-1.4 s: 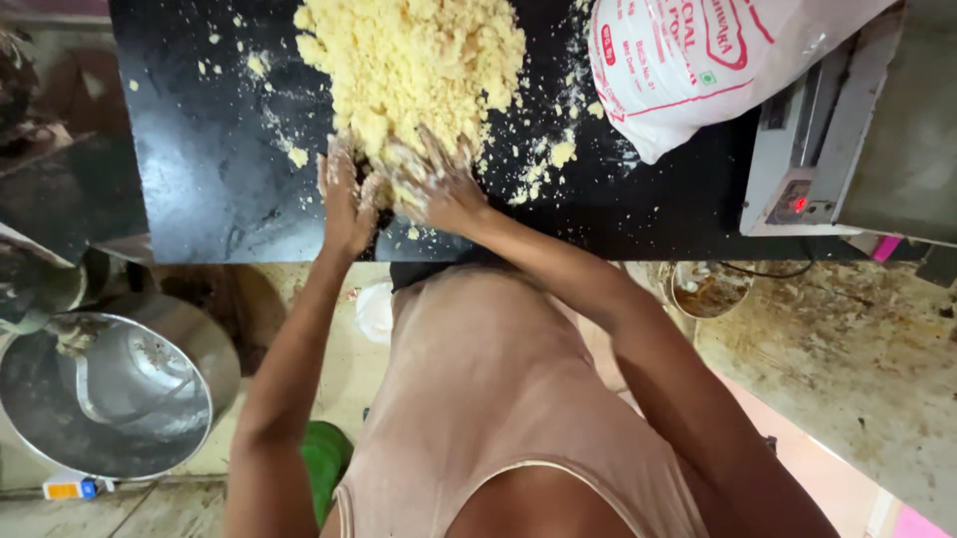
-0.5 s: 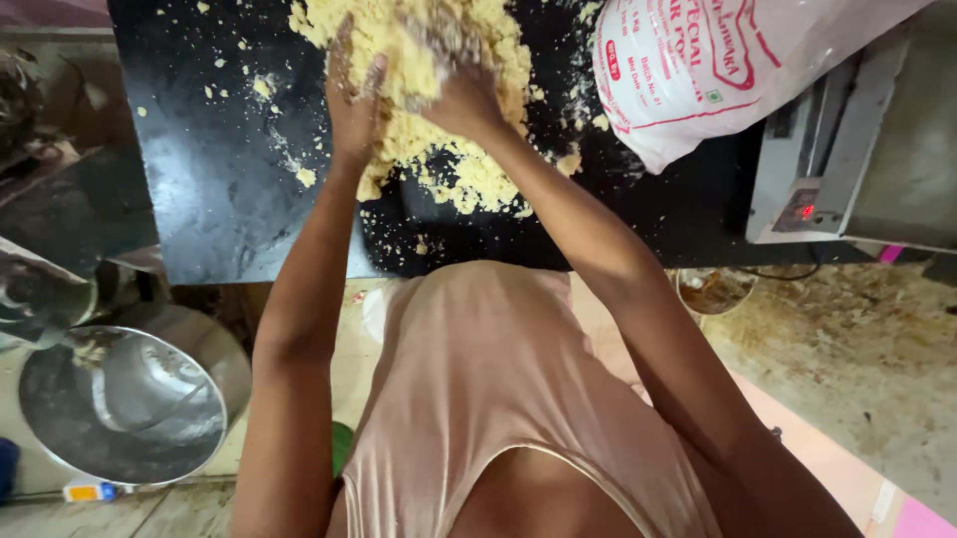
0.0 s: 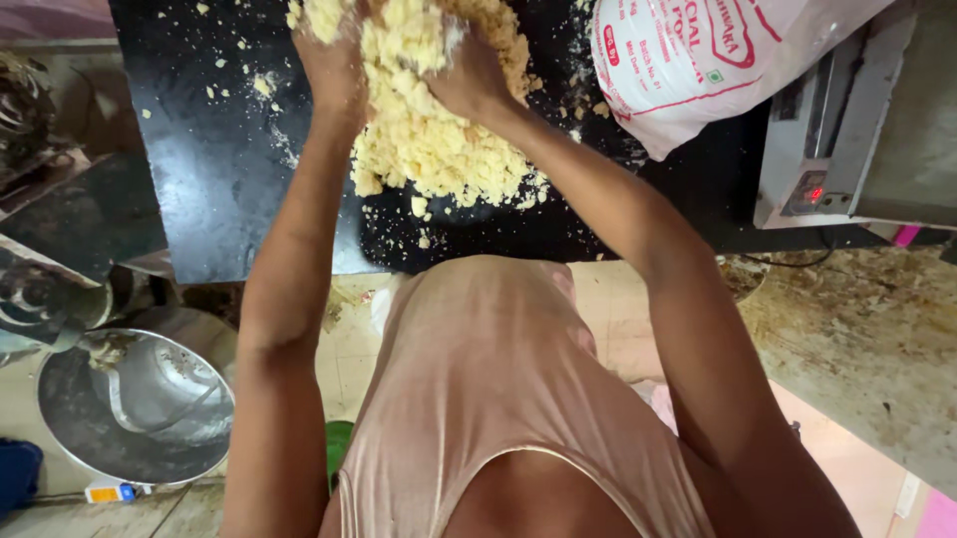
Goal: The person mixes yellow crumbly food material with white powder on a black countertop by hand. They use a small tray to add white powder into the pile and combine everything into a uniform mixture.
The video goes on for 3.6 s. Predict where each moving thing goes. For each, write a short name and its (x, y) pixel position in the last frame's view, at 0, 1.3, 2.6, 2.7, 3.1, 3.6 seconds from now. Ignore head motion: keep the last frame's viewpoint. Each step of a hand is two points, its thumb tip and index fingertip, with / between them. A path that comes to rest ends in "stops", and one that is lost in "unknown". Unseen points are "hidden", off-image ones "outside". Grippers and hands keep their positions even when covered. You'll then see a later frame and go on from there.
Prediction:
yellow crumbly dough mixture: (419, 87) (424, 87) (413, 54) stops
left hand: (361, 7)/outside (362, 1)/outside (441, 181)/(423, 105) (444, 217)/(422, 140) (400, 116)/(394, 56) (426, 165)/(422, 96)
right hand: (410, 68)/(436, 17) outside (444, 157)/(459, 92) (444, 198)/(454, 139) (457, 83)/(442, 51) (447, 140)/(450, 91)

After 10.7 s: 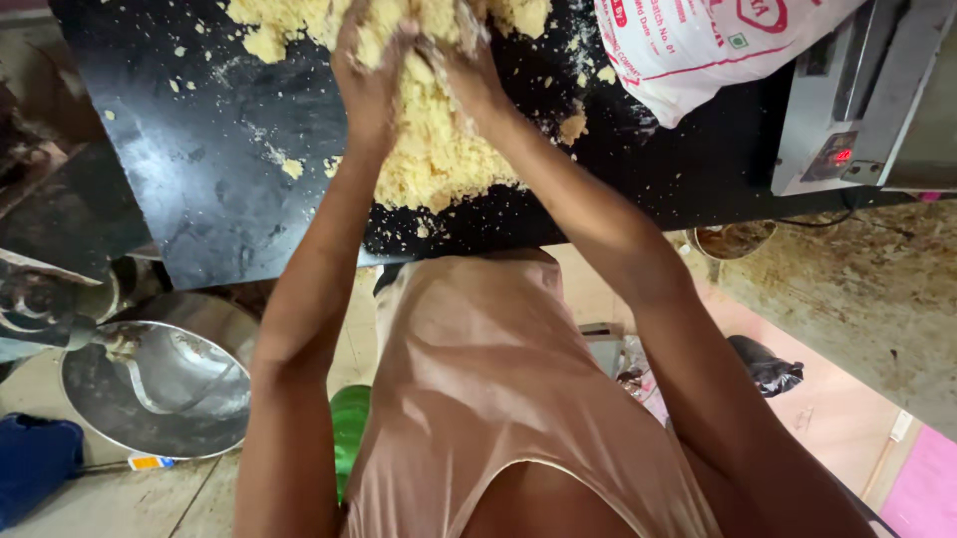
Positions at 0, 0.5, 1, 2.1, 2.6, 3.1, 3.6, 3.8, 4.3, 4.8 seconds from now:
yellow crumbly dough mixture: (416, 60) (418, 86) (421, 72) (411, 57) (407, 55) (408, 54) (397, 38) stops
left hand: (401, 49)/(371, 15) (348, 20)/(318, 27) (416, 150)/(377, 117) (451, 183)/(443, 126) (433, 178)/(430, 109) (436, 167)/(426, 106) (435, 170)/(424, 107) (438, 166)/(425, 105) (439, 169)/(426, 106) (432, 173)/(423, 109)
right hand: (433, 55)/(457, 8) (425, 10)/outside (447, 172)/(465, 129) (509, 130)/(497, 114) (509, 138)/(494, 119) (553, 106)/(542, 77) (555, 81)/(535, 62) (574, 82)/(554, 54) (552, 84)/(535, 70) (541, 87)/(533, 77)

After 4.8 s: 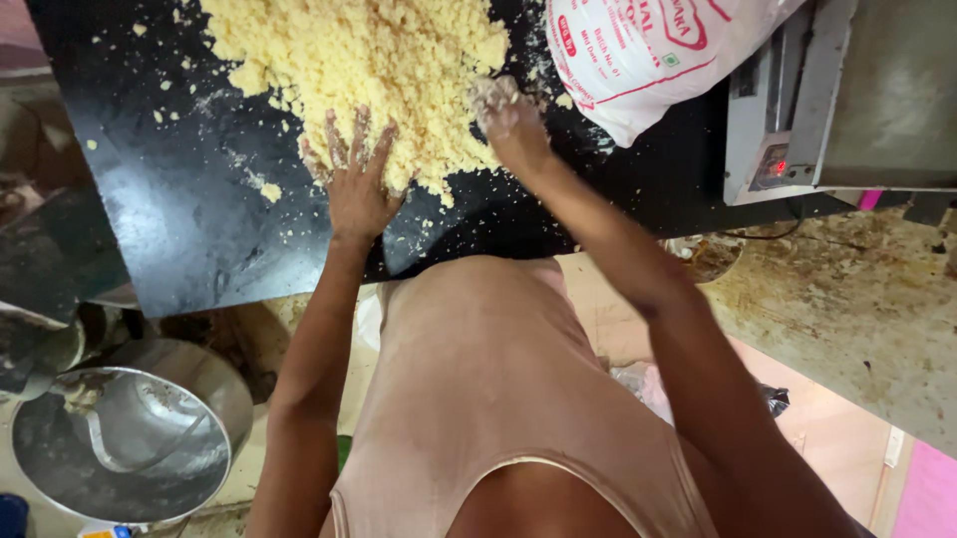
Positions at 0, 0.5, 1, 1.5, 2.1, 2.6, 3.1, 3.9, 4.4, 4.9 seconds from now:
yellow crumbly dough mixture: (374, 67) (373, 75) (375, 60) (371, 76) (366, 57) (376, 65) (362, 54) (363, 63) (370, 106) (367, 92)
left hand: (406, 186)/(395, 124) (390, 151)/(322, 120) (346, 55)/(319, 38) (362, 153)/(344, 115) (302, 26)/(288, 24) (275, 14)/outside (326, 31)/(288, 6) (361, 94)/(331, 48) (298, 31)/(279, 27) (361, 84)/(339, 35)
right hand: (506, 108)/(498, 100) (441, 142)/(465, 93) (397, 57)/(425, 21) (408, 191)/(448, 134) (382, 64)/(402, 27) (456, 103)/(511, 53) (382, 28)/outside (383, 102)/(401, 75) (395, 44)/(401, 50) (396, 102)/(388, 58)

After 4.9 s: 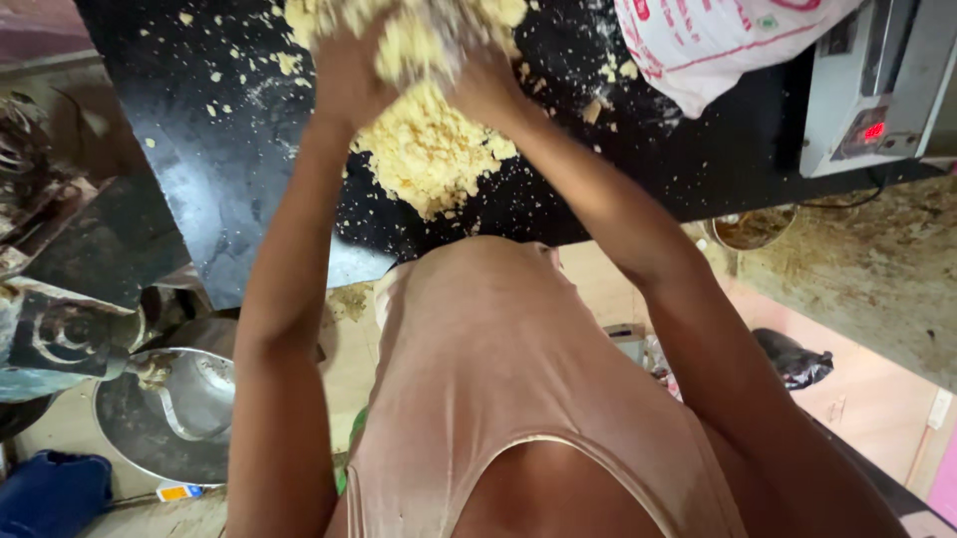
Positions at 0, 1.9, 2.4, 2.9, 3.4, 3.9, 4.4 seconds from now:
yellow crumbly dough mixture: (419, 75) (434, 89) (432, 110) (445, 103) (429, 69) (438, 102) (423, 71)
left hand: (416, 68)/(392, 16) (376, 35)/(335, 4) (393, 29)/(381, 24) (406, 68)/(370, 29) (409, 66)/(382, 47) (383, 60)/(357, 40) (432, 132)/(381, 113)
right hand: (446, 83)/(437, 34) (435, 17)/outside (436, 41)/(442, 25) (452, 57)/outside (428, 92)/(447, 34) (464, 71)/(448, 18) (438, 163)/(454, 105)

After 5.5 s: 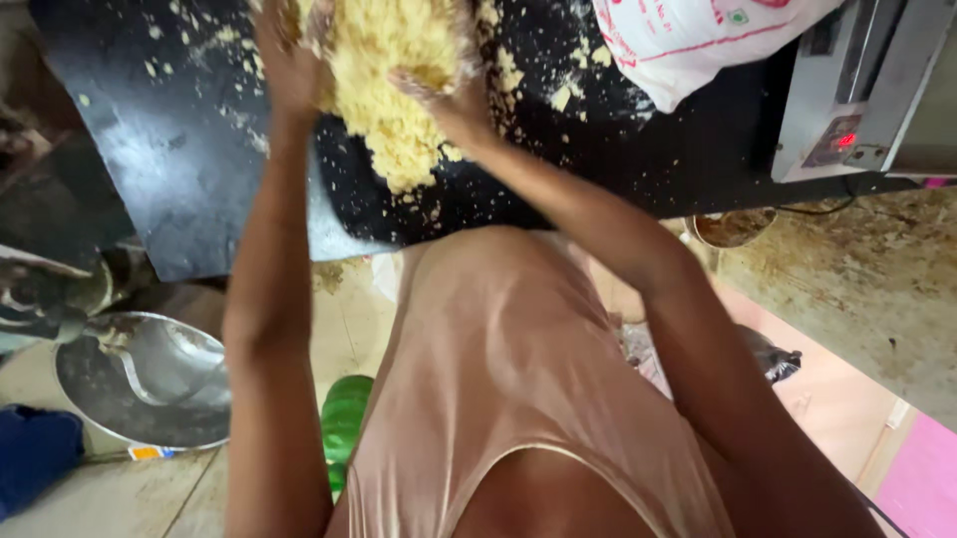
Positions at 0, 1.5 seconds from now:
yellow crumbly dough mixture: (392, 60) (400, 82)
left hand: (320, 27)/outside (340, 22)/outside
right hand: (407, 71)/(448, 8) (405, 3)/outside

